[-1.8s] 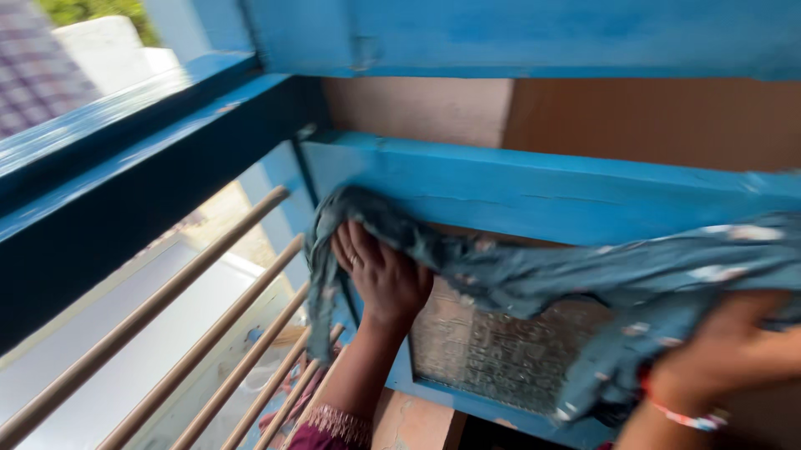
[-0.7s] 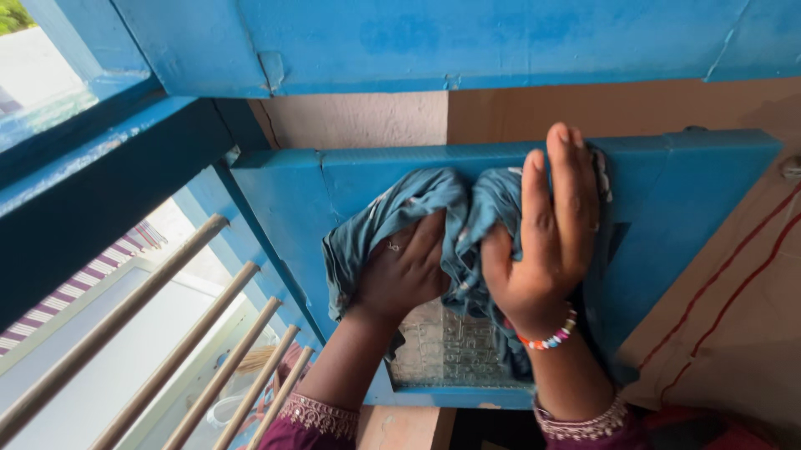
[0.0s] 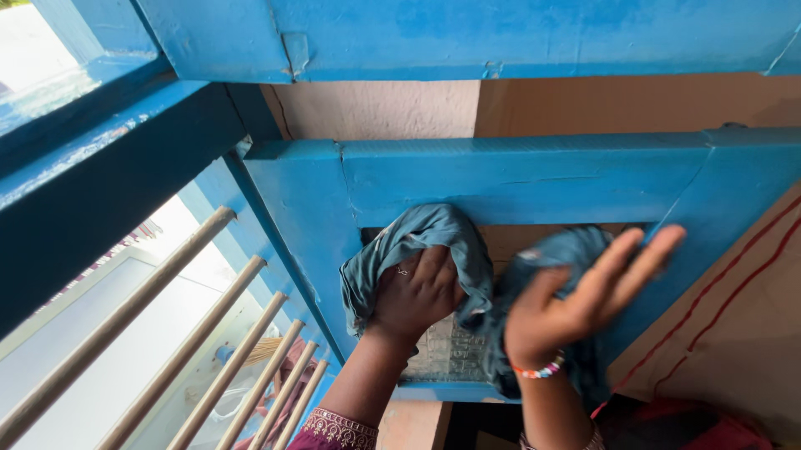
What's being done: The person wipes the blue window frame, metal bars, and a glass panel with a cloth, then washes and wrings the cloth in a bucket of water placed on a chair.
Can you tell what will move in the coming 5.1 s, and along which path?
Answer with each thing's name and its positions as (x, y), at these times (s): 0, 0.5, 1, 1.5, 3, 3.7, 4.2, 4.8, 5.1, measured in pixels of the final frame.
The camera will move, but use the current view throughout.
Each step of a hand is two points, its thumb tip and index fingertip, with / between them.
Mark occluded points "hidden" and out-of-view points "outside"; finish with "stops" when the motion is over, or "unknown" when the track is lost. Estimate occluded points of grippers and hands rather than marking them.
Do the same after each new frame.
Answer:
teal patterned cloth: (476, 275) (447, 320) (417, 295) (386, 357) (408, 338) (500, 249) (503, 295) (464, 352) (447, 360)
left hand: (459, 272)/(454, 251) (423, 318)/(423, 297) (414, 331)/(412, 313) (380, 381)/(387, 362) (404, 356)/(407, 344) (480, 275)/(483, 248) (489, 326)/(492, 314) (450, 380)/(455, 369) (453, 391)/(458, 375)
right hand: (577, 264)/(637, 229) (513, 294)/(554, 263) (441, 262)/(474, 244) (400, 341)/(401, 336) (427, 344)/(426, 341) (585, 235)/(593, 210) (527, 279)/(570, 264) (485, 347)/(504, 336) (501, 367)/(506, 351)

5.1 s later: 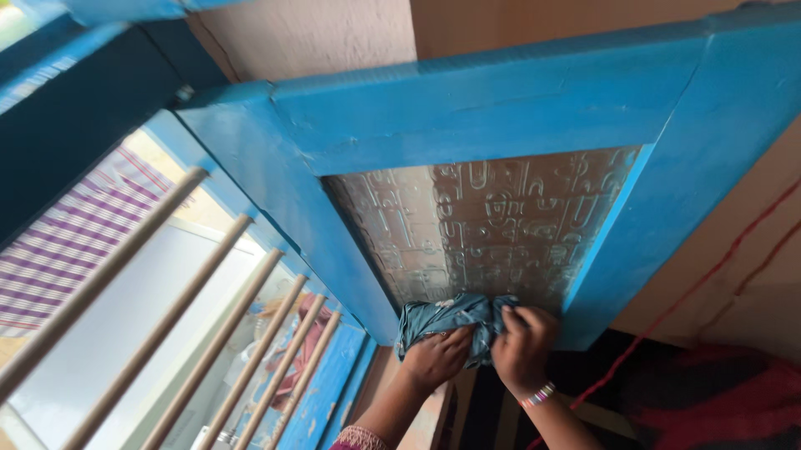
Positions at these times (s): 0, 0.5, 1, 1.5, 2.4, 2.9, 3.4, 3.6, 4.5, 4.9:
teal patterned cloth: (457, 319) (651, 158) (601, 290) (565, 332) (462, 333) (392, 358) (299, 272) (260, 237) (352, 303) (361, 305)
left hand: (466, 348)/(471, 333) (590, 237)/(605, 193) (574, 317)/(590, 304) (548, 349)/(559, 339) (455, 362)/(470, 341) (387, 383)/(393, 361) (357, 295)/(340, 270) (349, 252)/(305, 216) (396, 309)/(379, 284) (402, 317)/(376, 299)
right hand: (510, 326)/(514, 310) (704, 148)/outside (657, 301)/(738, 282) (590, 339)/(659, 331) (508, 345)/(515, 329) (411, 358)/(408, 341) (299, 253)/(283, 217) (234, 190)/(199, 150) (352, 292)/(348, 271) (369, 294)/(360, 278)

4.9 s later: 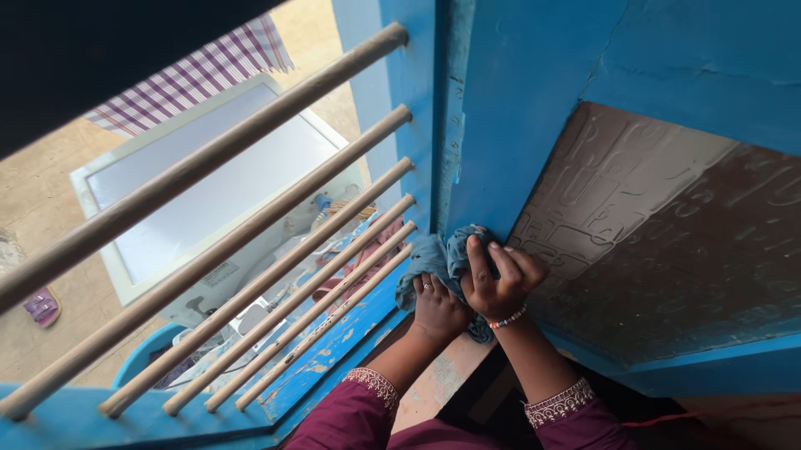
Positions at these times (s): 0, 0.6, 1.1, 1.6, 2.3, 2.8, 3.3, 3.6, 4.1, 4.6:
teal patterned cloth: (444, 262) (432, 292) (414, 328) (349, 338) (396, 310) (404, 311) (353, 401) (324, 430) (332, 411) (386, 325)
left hand: (471, 289)/(455, 261) (448, 328)/(442, 305) (414, 384)/(408, 360) (347, 378)/(311, 360) (384, 336)/(382, 308) (389, 345)/(385, 320) (341, 447)/(333, 411) outside/(306, 449) outside/(323, 426) (397, 362)/(380, 342)
right hand: (471, 259)/(471, 238) (456, 282)/(443, 266) (440, 324)/(425, 308) (379, 300)/(366, 274) (414, 311)/(407, 290) (417, 329)/(415, 292) (357, 411)/(351, 373) (320, 448)/(316, 407) (327, 424)/(318, 390) (389, 330)/(392, 302)

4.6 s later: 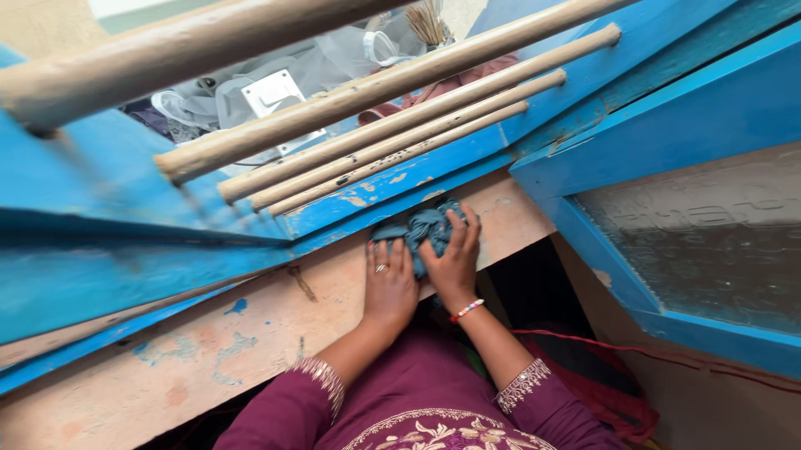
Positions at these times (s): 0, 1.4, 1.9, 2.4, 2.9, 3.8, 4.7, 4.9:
teal patterned cloth: (422, 231) (308, 296) (343, 301) (464, 260) (450, 256) (229, 409) (286, 365) (215, 400)
left hand: (415, 275)/(402, 245) (315, 346)/(291, 313) (346, 355)/(331, 318) (445, 312)/(443, 271) (435, 314)/(431, 274) (216, 447)/(190, 425) (273, 386)/(273, 365) (192, 439)/(189, 409)
right hand: (425, 240)/(448, 211) (307, 311)/(293, 281) (351, 327)/(332, 299) (467, 276)/(477, 249) (454, 273)/(467, 245) (213, 442)/(183, 412) (277, 377)/(288, 333) (236, 384)/(233, 345)

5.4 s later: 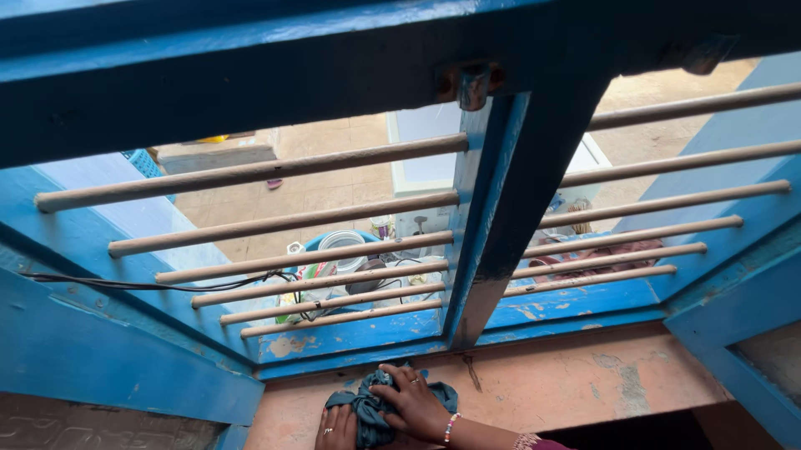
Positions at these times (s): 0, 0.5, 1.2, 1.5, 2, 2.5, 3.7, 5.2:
teal patterned cloth: (376, 402) (448, 390) (325, 417) (353, 413) (330, 400) (304, 417) (484, 356) (449, 370)
left hand: (369, 417)/(358, 393) (440, 429)/(429, 391) (296, 431)/(269, 399) (345, 440)/(332, 400) (305, 425)/(287, 398) outside/(265, 442) (469, 386)/(461, 358) (437, 411)/(427, 376)
right hand: (385, 417)/(374, 388) (452, 407)/(456, 374) outside/(324, 412) (379, 439)/(368, 406) (354, 421)/(339, 391) (329, 421)/(302, 410) (507, 376)/(494, 349) (483, 384)/(462, 352)

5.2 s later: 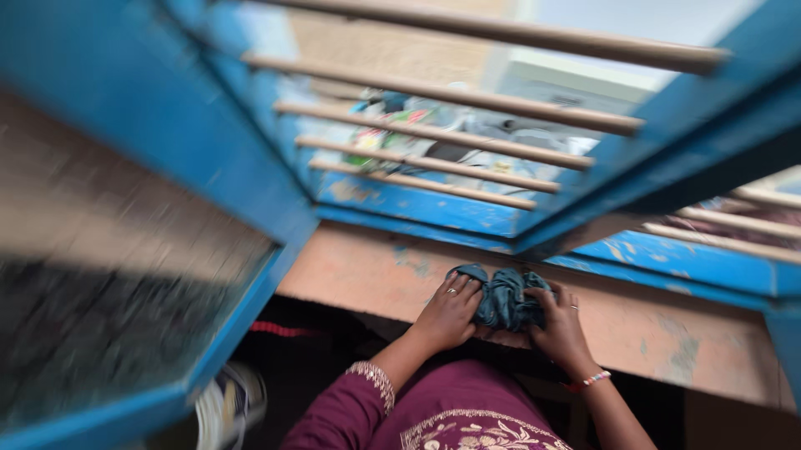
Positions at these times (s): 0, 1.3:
teal patterned cloth: (504, 297) (531, 278)
left hand: (472, 325)/(479, 291) (492, 285)/(492, 265)
right hand: (530, 327)/(528, 289) (547, 305)/(561, 266)

